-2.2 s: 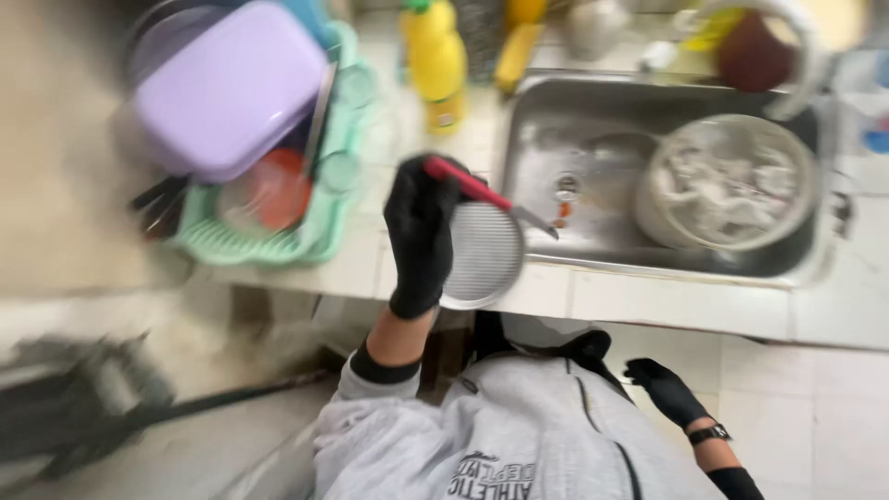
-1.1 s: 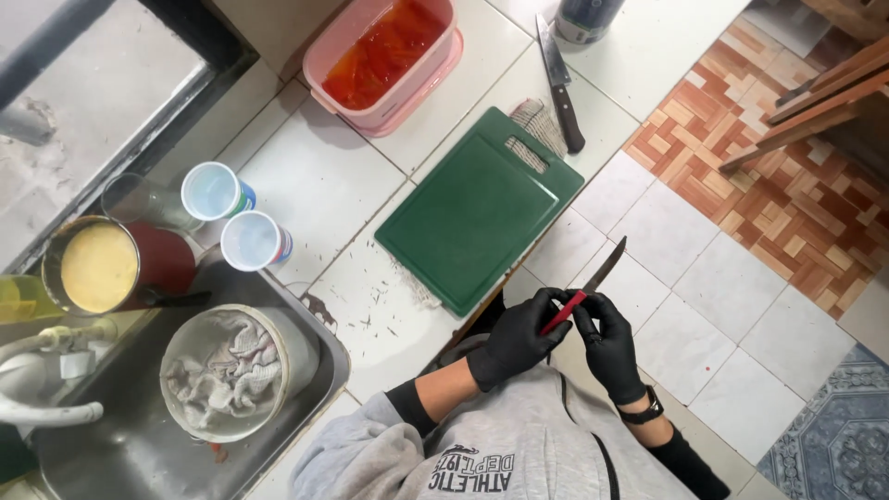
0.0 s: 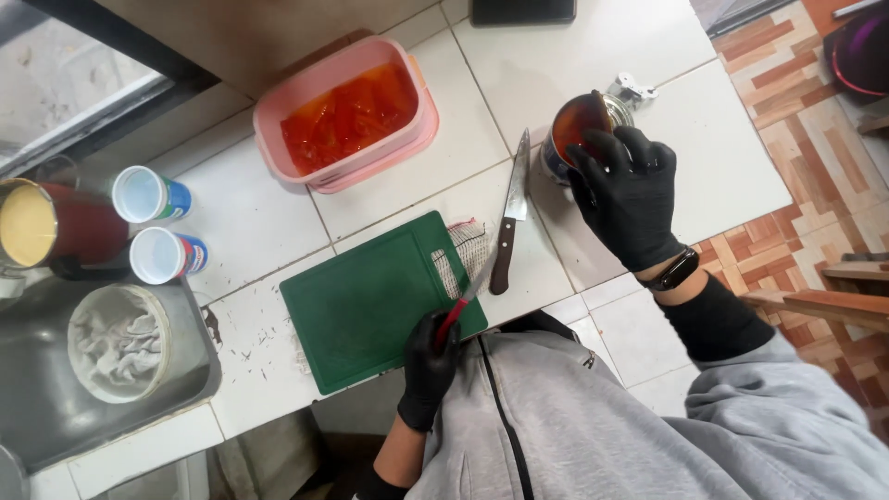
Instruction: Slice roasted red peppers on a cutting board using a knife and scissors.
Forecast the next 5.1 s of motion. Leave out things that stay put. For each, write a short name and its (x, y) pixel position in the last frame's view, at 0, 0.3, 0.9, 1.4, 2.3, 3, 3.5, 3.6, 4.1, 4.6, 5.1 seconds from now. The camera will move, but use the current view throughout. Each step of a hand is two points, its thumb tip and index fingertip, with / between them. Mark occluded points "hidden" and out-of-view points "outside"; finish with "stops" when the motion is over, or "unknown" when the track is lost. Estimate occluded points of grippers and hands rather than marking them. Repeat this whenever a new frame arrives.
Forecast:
small red-handled knife: (463, 303) (468, 309) (462, 314) (460, 324) (451, 320) (452, 314) (442, 303) (429, 302) (388, 283) (400, 263) (442, 319)
roasted red pepper: hidden hidden hidden hidden (608, 137) (585, 156) (527, 183) (498, 214) (424, 281) stops
open dark blue tin can: (572, 143) (572, 143) (572, 143) (572, 143) (585, 166) (565, 181) (520, 214) (522, 211) (532, 197) stops
left hand: (454, 326)/(447, 315) (465, 339)/(455, 328) (456, 341)/(447, 328) (455, 347)/(445, 334) (445, 340)/(436, 329) (445, 335)/(437, 324) (434, 332)/(427, 323) (427, 330)/(425, 318) (416, 295)/(385, 288) (410, 282)/(394, 269) (417, 303)/(418, 296)
right hand: (581, 173)/(582, 152) (577, 143)/(586, 136) (601, 140)/(598, 128) (603, 134)/(596, 123) (622, 119)/(638, 117) (604, 141)/(604, 128) (548, 171)/(553, 165) (516, 199)/(520, 191) (440, 277)/(446, 263) (444, 275)/(434, 261) (455, 291)/(427, 279)

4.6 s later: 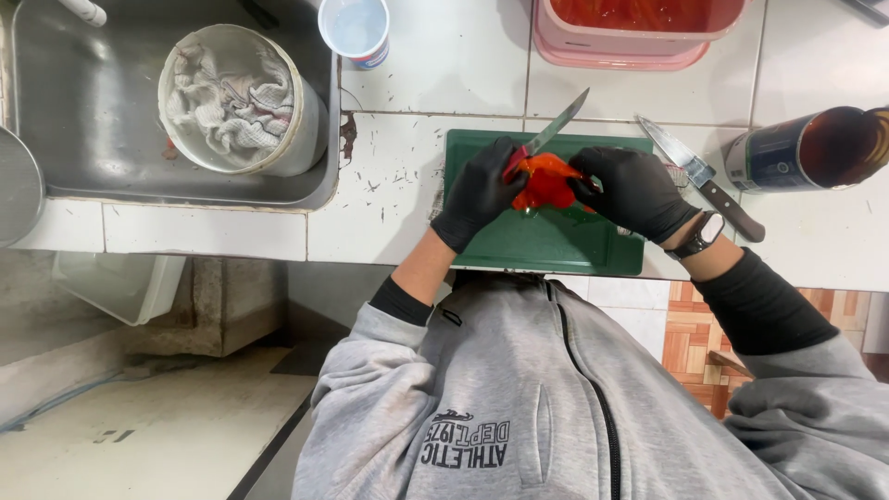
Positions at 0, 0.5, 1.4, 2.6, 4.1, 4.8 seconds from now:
small red-handled knife: (528, 150) (532, 233) (522, 191) (510, 177) (509, 204) (516, 200)
roasted red pepper: (545, 181) (539, 182) (540, 201) (531, 212) (513, 197) (509, 195)
left hand: (524, 177)/(519, 153) (512, 203)/(521, 195) (502, 207)/(520, 181) (523, 199)/(536, 186) (501, 249)/(505, 203) (505, 241)/(512, 204)
right hand: (577, 189)/(574, 168) (570, 211)/(553, 184) (532, 243)/(525, 210) (548, 205)/(540, 182) (517, 237)/(529, 195) (522, 236)/(537, 191)

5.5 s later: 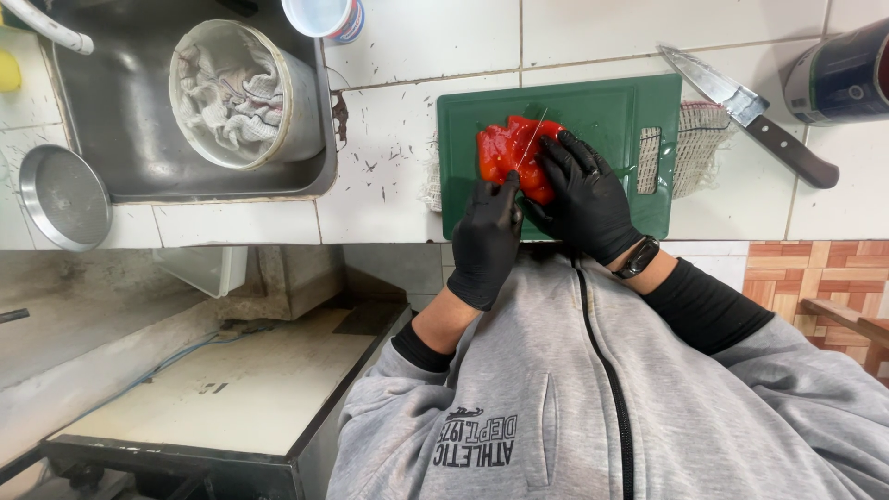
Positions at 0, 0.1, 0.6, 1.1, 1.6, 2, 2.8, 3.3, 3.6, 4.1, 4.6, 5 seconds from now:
small red-handled knife: (520, 164) (519, 165) (517, 171) (515, 194) (500, 234) (450, 239) (458, 161) (481, 159) (481, 151) (455, 197) (440, 219) (439, 223)
roasted red pepper: (518, 156) (518, 157) (519, 159) (519, 165) (542, 162) (529, 175) stops
cut piece of roasted red pepper: hidden hidden hidden hidden (501, 164) (491, 173) (499, 193) (505, 198) (507, 195) (494, 186) (482, 179) (484, 174)
left hand: (512, 209)/(515, 173) (513, 209)/(515, 172) (513, 214)/(514, 178) (507, 245)/(508, 210) (501, 278)/(501, 246) (446, 274)/(438, 245) (488, 197)/(475, 160) (499, 207)/(484, 165) (494, 186)/(471, 167) (469, 223)/(452, 214) (455, 240)/(440, 236) (452, 245)/(439, 243)
right hand: (532, 201)/(542, 150) (532, 202)/(542, 151) (530, 201)/(541, 148) (529, 197)/(543, 150) (551, 194)/(559, 156) (502, 192)/(489, 134) (510, 206)/(504, 172) (520, 192)/(520, 163) (514, 191)/(518, 160) (511, 230)/(493, 209) (496, 225)/(471, 200) (482, 222)/(468, 190)

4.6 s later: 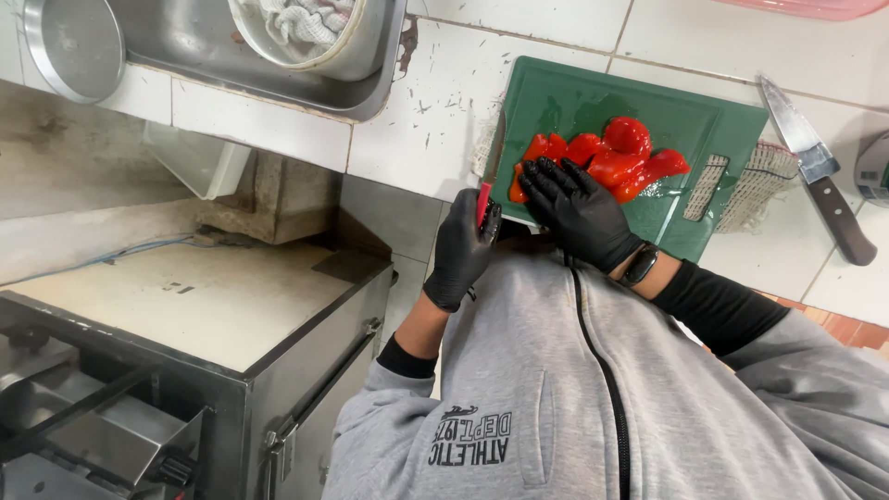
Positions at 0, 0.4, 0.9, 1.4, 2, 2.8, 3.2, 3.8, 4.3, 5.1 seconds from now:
small red-handled knife: (488, 183) (484, 187) (516, 195) (527, 198) (529, 211) (507, 241) (469, 239) (458, 205) (474, 156) (501, 154)
cut piece of roasted red pepper: (542, 156) (546, 151) (542, 159) (533, 167) (525, 171) (523, 174) (516, 187) (514, 153) (513, 170) (518, 171)
left hand: (496, 209)/(482, 200) (491, 213)/(478, 207) (513, 239)/(508, 190) (519, 245)/(524, 200) (526, 255)/(527, 219) (495, 290)/(500, 251) (459, 271)/(458, 235) (457, 230)/(454, 209) (494, 178)/(492, 165) (514, 182)/(501, 167)
right hand: (541, 206)/(525, 174) (528, 199)/(525, 162) (550, 222)/(548, 180) (545, 206)/(544, 173) (543, 203)/(544, 176) (550, 185)/(547, 164) (532, 186)/(521, 166) (522, 161)/(515, 154) (536, 178)/(536, 167) (535, 176)/(517, 146)

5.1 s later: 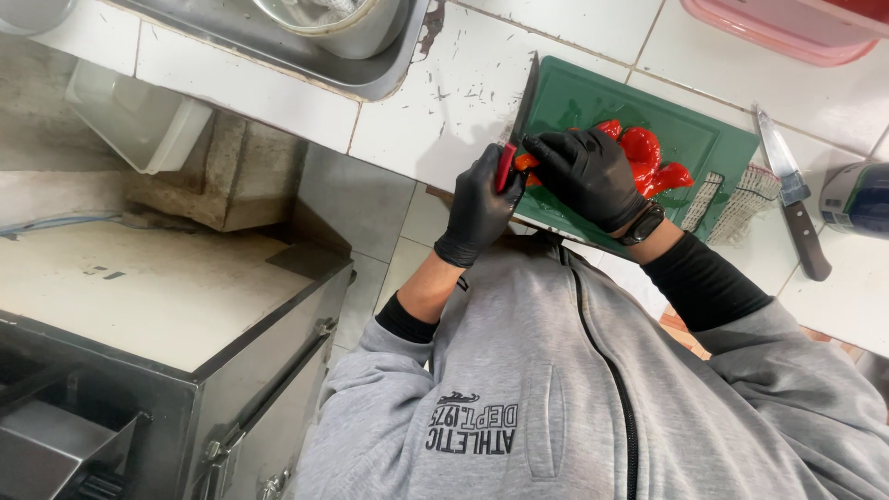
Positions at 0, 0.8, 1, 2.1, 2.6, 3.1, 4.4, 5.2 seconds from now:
small red-handled knife: (511, 144) (514, 129) (534, 173) (527, 170) (527, 168) (528, 164) (518, 193) (501, 229)
cut piece of roasted red pepper: (526, 164) (521, 139) (541, 143) (536, 153) (531, 155) (527, 154) (527, 161) (527, 162)
left hand: (520, 175)/(509, 158) (516, 148)/(512, 123) (520, 182)/(519, 158) (513, 222)/(525, 173) (509, 217)/(521, 175) (515, 215)/(524, 170) (499, 244)/(511, 199) (486, 269)/(502, 230)
right hand: (542, 171)/(531, 138) (543, 146)/(538, 127) (542, 188)/(532, 163) (533, 195)/(544, 158) (536, 191)/(543, 159) (540, 187)/(540, 159) (525, 196)/(537, 159) (529, 193)/(537, 155)

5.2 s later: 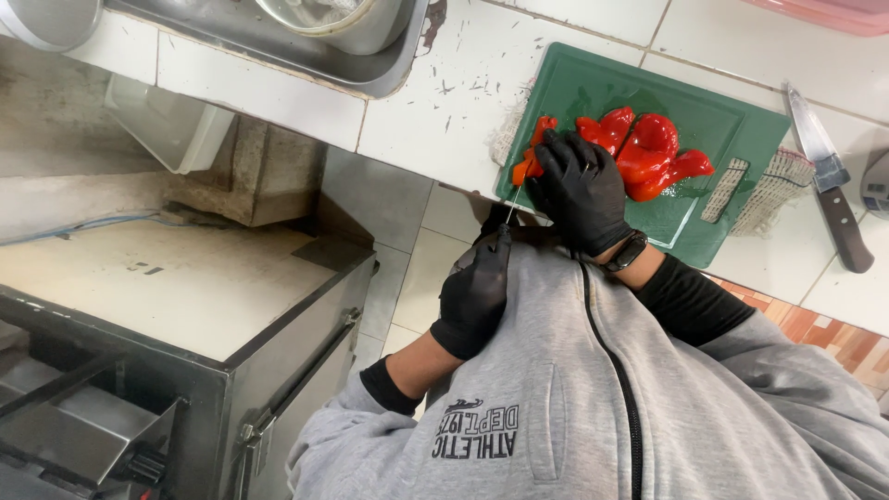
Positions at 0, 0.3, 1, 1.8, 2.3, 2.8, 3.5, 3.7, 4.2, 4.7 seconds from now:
small red-handled knife: (507, 222) (504, 217) (522, 191) (525, 181) (520, 180) (521, 183) (503, 208) (501, 211) (489, 206) (457, 196)
cut piece of roasted red pepper: (532, 153) (534, 151) (536, 150) (524, 157) (521, 158) (518, 158) (510, 166) (512, 171) stops
left hand: (494, 263)/(508, 223) (491, 267)/(502, 230) (516, 247)/(515, 196) (533, 230)/(519, 183) (531, 233)/(516, 184) (522, 236)/(515, 188) (496, 251)/(498, 217) (489, 258)/(497, 217) (467, 251)/(484, 208) (446, 233)/(455, 187)
right hand: (535, 184)/(541, 145) (541, 174)/(546, 146) (537, 179)/(554, 145) (533, 188)/(541, 157) (537, 191)/(538, 158) (531, 195)/(534, 158) (531, 196)/(523, 177) (538, 199)/(531, 182) (530, 202)/(522, 178) (524, 174)/(519, 152)

